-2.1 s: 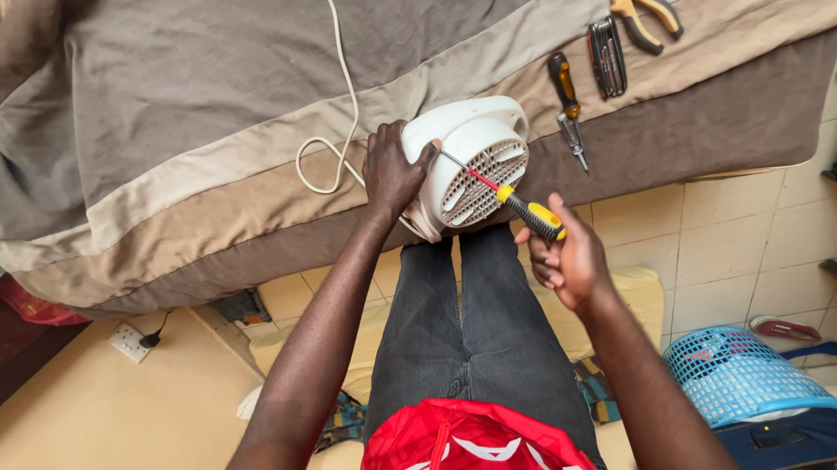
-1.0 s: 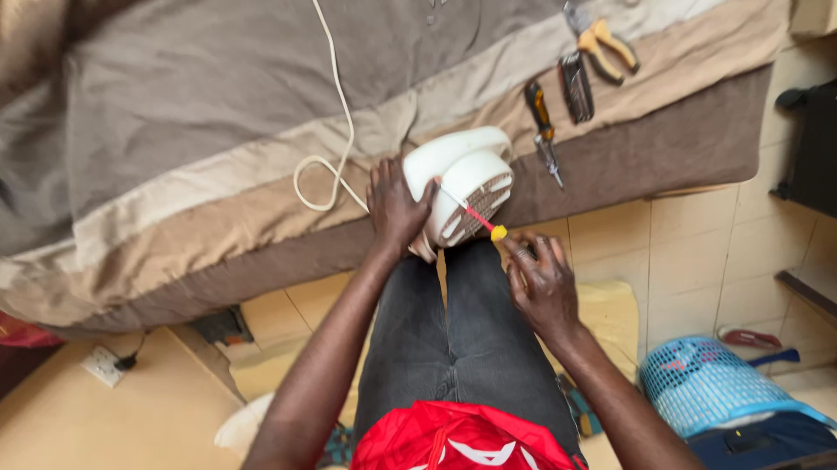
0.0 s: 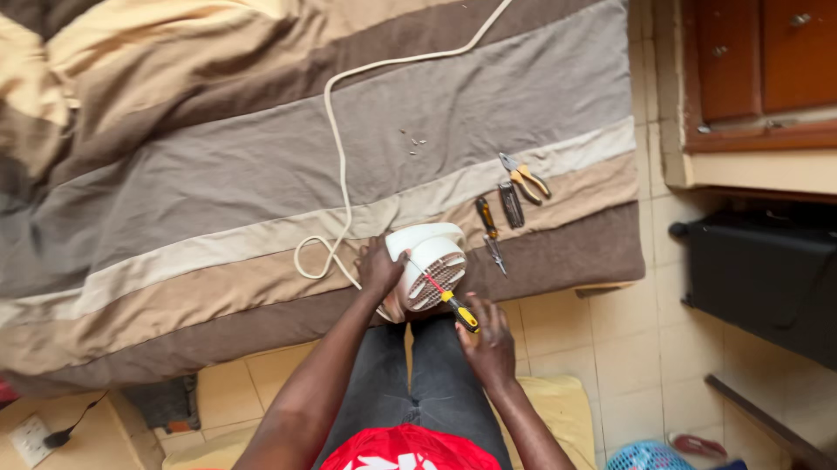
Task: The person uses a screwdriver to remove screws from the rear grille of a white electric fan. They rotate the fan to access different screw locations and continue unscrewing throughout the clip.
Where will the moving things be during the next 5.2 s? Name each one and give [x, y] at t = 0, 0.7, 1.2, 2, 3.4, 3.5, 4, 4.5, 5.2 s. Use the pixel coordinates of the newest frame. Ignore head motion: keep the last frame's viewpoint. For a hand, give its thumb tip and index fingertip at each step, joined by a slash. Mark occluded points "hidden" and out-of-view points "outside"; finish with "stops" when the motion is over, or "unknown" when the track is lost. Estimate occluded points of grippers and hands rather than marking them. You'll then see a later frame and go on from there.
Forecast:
white electric fan: [424, 266] [428, 251] [420, 225] [411, 229] [420, 224] [418, 222] [422, 236] [425, 253] [418, 259]
yellow and black screwdriver with red shaft: [446, 295] [446, 290] [439, 255] [429, 264] [440, 262] [438, 266] [441, 280] [440, 305] [433, 304]
left hand: [409, 252]/[385, 233] [411, 241]/[385, 221] [402, 211]/[379, 194] [395, 216]/[369, 193] [400, 211]/[370, 191] [399, 211]/[370, 191] [401, 232]/[371, 211] [411, 256]/[384, 232] [400, 252]/[371, 230]
right hand: [460, 320]/[474, 291] [450, 312]/[459, 287] [447, 286]/[453, 259] [444, 280]/[438, 266] [467, 262]/[455, 260] [458, 277]/[471, 258] [456, 294]/[447, 291] [446, 316]/[447, 292] [456, 318]/[433, 318]

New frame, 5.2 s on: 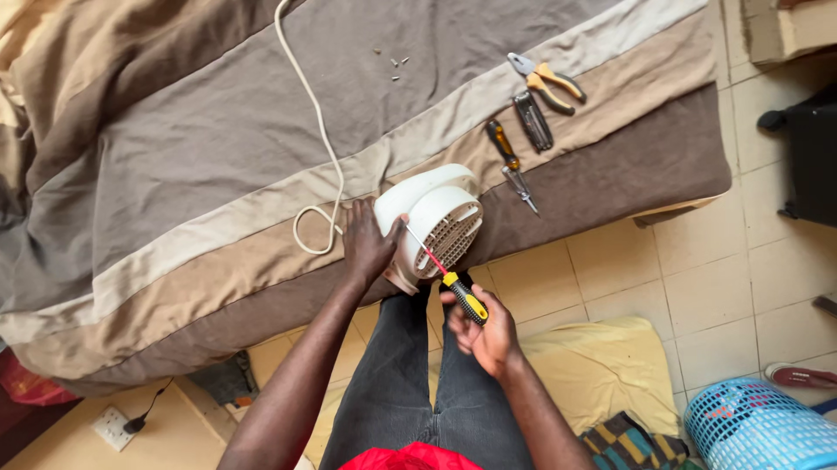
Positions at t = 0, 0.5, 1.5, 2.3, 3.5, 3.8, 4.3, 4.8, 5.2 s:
white electric fan: [429, 222] [424, 227] [415, 223] [416, 223] [432, 227] [430, 226] [423, 227] [410, 229] [407, 233]
yellow and black screwdriver with red shaft: [449, 277] [445, 283] [436, 281] [409, 239] [468, 279] [469, 275] [452, 285] [438, 282] [433, 288]
left hand: [407, 219]/[371, 199] [402, 222]/[368, 201] [364, 190]/[362, 184] [363, 190]/[364, 185] [413, 231]/[382, 201] [413, 233]/[381, 205] [401, 234]/[370, 206] [389, 232]/[357, 206] [387, 234]/[355, 206]
right hand: [476, 290]/[452, 291] [456, 293]/[450, 277] [442, 306]/[446, 281] [416, 255]/[422, 239] [475, 287]/[474, 286] [474, 297]/[488, 267] [461, 291]/[475, 276] [453, 291]/[443, 281] [445, 311]/[445, 280]

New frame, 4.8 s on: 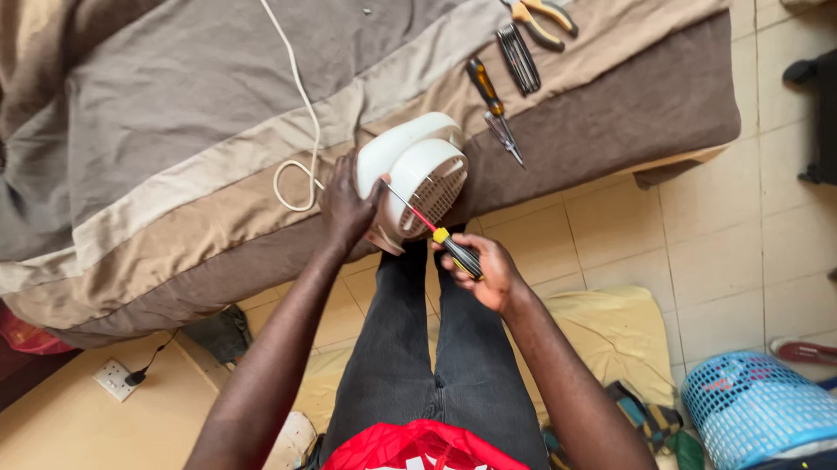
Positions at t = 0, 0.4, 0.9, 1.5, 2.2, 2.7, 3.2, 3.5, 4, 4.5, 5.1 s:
yellow and black screwdriver with red shaft: [439, 234] [434, 240] [458, 235] [460, 238] [453, 241] [444, 235] [451, 219] [448, 223] [428, 220] [433, 219] [435, 229]
left hand: [389, 180]/[355, 151] [387, 182]/[353, 151] [401, 182]/[368, 151] [402, 186]/[367, 157] [401, 182]/[365, 153] [395, 172]/[360, 147] [398, 164]/[363, 137] [396, 165]/[363, 140] [385, 163]/[358, 141] [387, 166]/[358, 145] [394, 169]/[363, 146]
right hand: [454, 244]/[445, 233] [446, 265]/[446, 232] [475, 268]/[483, 232] [478, 257]/[485, 241] [465, 275]/[471, 245] [460, 272]/[472, 238] [479, 238]/[488, 214] [461, 224]/[452, 219] [446, 248]/[456, 222] [436, 270]/[451, 232] [441, 262]/[453, 239]

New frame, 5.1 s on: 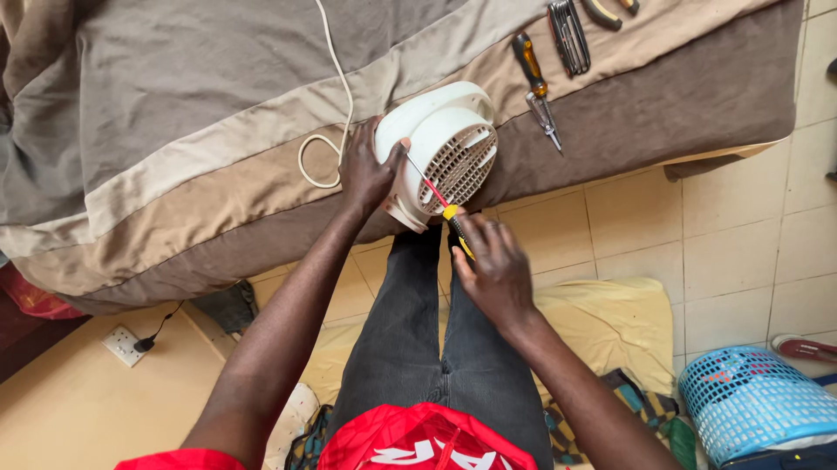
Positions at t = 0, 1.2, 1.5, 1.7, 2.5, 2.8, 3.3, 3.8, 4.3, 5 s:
white electric fan: [435, 153] [430, 156] [431, 155] [430, 156] [409, 145] [408, 143] [436, 164] [437, 170] [425, 170] [432, 173]
yellow and black screwdriver with red shaft: [450, 211] [460, 215] [454, 219] [455, 218] [420, 174] [402, 157] [474, 211] [476, 237] [458, 234] [472, 239]
left hand: [405, 146]/[374, 121] [410, 153]/[373, 126] [407, 151]/[374, 124] [405, 154]/[372, 128] [352, 103]/[354, 104] [351, 101]/[354, 105] [419, 168]/[393, 135] [424, 179]/[390, 139] [405, 174]/[374, 132] [418, 184]/[384, 144]
right hand: [455, 247]/[468, 223] [469, 241]/[469, 211] [471, 223]/[463, 212] [462, 243]/[476, 206] [429, 195]/[435, 181] [411, 178]/[418, 162] [488, 232]/[480, 206] [486, 240]/[487, 230] [475, 228]/[464, 225] [487, 244]/[496, 222]

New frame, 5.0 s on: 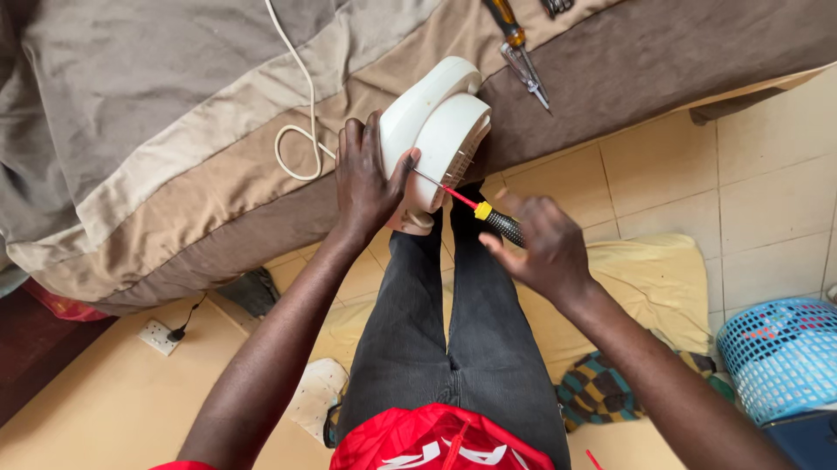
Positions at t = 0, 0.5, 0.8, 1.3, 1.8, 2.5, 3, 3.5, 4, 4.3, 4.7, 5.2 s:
white electric fan: [432, 140] [431, 137] [432, 131] [421, 131] [419, 125] [422, 124] [427, 127] [428, 124] [428, 125] [432, 121] [432, 117] [438, 126]
yellow and black screwdriver with red shaft: [481, 210] [473, 207] [472, 199] [452, 188] [448, 169] [454, 170] [456, 184] [463, 166] [462, 174] [475, 174] [480, 187] [477, 190]
left hand: [416, 154]/[375, 113] [407, 148]/[369, 108] [400, 140]/[364, 105] [384, 172]/[358, 88] [383, 146]/[360, 81] [384, 130]/[365, 82] [390, 132]/[371, 85] [388, 130]/[370, 82] [391, 131]/[372, 85] [398, 137]/[377, 81] [401, 140]/[378, 83] [404, 109]/[377, 109]
right hand: [498, 214]/[507, 189] [490, 222]/[500, 188] [480, 230]/[480, 196] [465, 223]/[481, 180] [470, 185]/[482, 156] [502, 214]/[517, 173] [475, 201]/[481, 185] [503, 199]/[509, 176] [499, 213]/[508, 180] [505, 211]/[514, 178] [489, 205]/[488, 172] [482, 201]/[476, 186]

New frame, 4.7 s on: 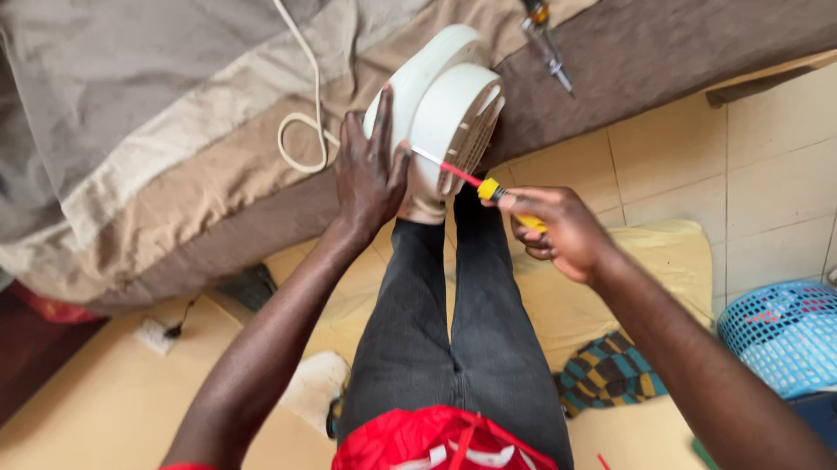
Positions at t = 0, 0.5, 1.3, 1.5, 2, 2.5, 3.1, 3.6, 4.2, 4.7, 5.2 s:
white electric fan: [438, 119] [443, 128] [457, 139] [461, 140] [473, 140] [458, 142] [429, 124] [425, 113] [420, 98] [422, 97] [469, 84]
yellow and black screwdriver with red shaft: [488, 189] [484, 193] [494, 196] [481, 187] [484, 201] [496, 197] [536, 176] [518, 69] [552, 113] [507, 170] [533, 218]
left hand: [406, 142]/[383, 84] [409, 110]/[381, 110] [441, 113]/[400, 113] [440, 109]/[401, 111] [420, 100]/[405, 109] [427, 101]/[407, 111] [378, 81]/[381, 85] [387, 137]/[363, 119] [333, 102]/[358, 120] [435, 30]/outside [491, 107]/[477, 102]
right hand: [498, 207]/[495, 174] [490, 203]/[482, 188] [507, 189]/[501, 174] [483, 201]/[485, 166] [481, 209]/[484, 186] [494, 202]/[489, 205] [513, 184]/[512, 188] [486, 84]/[483, 69] [529, 120]/[534, 116] [487, 176]/[488, 176] [520, 220]/[496, 231]

